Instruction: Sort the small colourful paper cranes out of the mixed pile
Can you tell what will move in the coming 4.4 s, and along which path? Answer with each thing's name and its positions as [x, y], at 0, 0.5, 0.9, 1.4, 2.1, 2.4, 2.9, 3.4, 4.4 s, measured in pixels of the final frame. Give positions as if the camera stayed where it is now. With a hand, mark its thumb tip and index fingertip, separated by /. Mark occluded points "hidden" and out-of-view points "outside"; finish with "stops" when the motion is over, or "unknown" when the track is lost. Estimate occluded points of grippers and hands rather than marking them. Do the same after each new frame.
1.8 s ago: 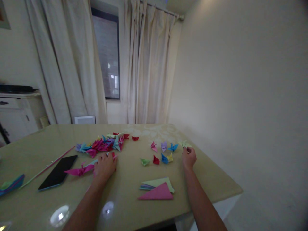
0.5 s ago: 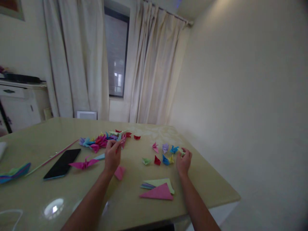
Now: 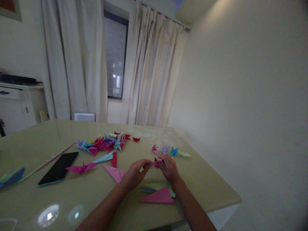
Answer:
pink folded paper triangle: [156, 164] [155, 160] [155, 164] [157, 165] [163, 179] [157, 184] [154, 188] [154, 187] [157, 188]
light blue folded paper triangle: [105, 158] [105, 158] [105, 158] [105, 158] [105, 158] [105, 158] [98, 164] [115, 156] [162, 178]
large magenta paper crane: [82, 169] [82, 169] [82, 169] [82, 169] [82, 169] [82, 169] [78, 170] [69, 173] [69, 173]
left hand: [150, 165]/[152, 164] [146, 163]/[149, 161] [146, 167]/[150, 160] [148, 167]/[150, 162] [157, 179]/[158, 175] [133, 153]/[134, 152] [116, 159]/[117, 158] [111, 157]/[111, 156] [154, 176]/[153, 180]
right hand: [158, 163]/[157, 156] [156, 160]/[156, 161] [155, 161]/[154, 162] [152, 171]/[153, 160] [161, 181]/[161, 179] [159, 186]/[161, 183] [155, 191]/[155, 183] [155, 190]/[155, 184] [164, 178]/[164, 180]

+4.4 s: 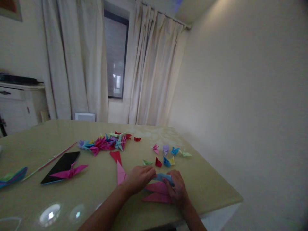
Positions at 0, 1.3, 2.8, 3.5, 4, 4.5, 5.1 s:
light blue folded paper triangle: [163, 178] [164, 189] stops
pink folded paper triangle: [121, 173] [161, 171] [165, 183] [163, 182] [165, 181] [162, 182] [164, 186]
red folded paper triangle: [116, 157] [116, 157] [131, 160] [126, 159] [128, 153] [129, 153] [147, 168]
left hand: [155, 175]/[154, 179] [146, 163]/[144, 163] [129, 162]/[128, 162] [124, 161]/[120, 162] [128, 155]/[125, 149] [127, 153]/[129, 156] [149, 168]/[144, 169]
right hand: [165, 177]/[165, 180] [161, 180]/[162, 181] [166, 186]/[164, 181] [164, 185]/[162, 180] [166, 184]/[163, 179] [164, 182]/[162, 181] [165, 182]/[166, 169]

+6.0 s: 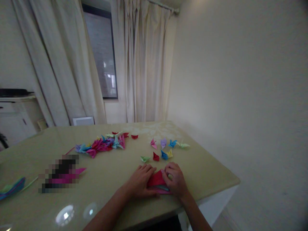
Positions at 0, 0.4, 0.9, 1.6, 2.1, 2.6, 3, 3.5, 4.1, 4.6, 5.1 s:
left hand: [160, 199]/[158, 172] [157, 187]/[154, 177] [156, 184]/[154, 178] [155, 184]/[152, 178] [154, 182]/[150, 176] [154, 182]/[150, 176] [155, 183]/[150, 176] [154, 182]/[149, 177] stops
right hand: [162, 169]/[165, 178] [159, 174]/[159, 166] [156, 180]/[157, 169] [156, 179]/[156, 169] [155, 179]/[156, 172] stops

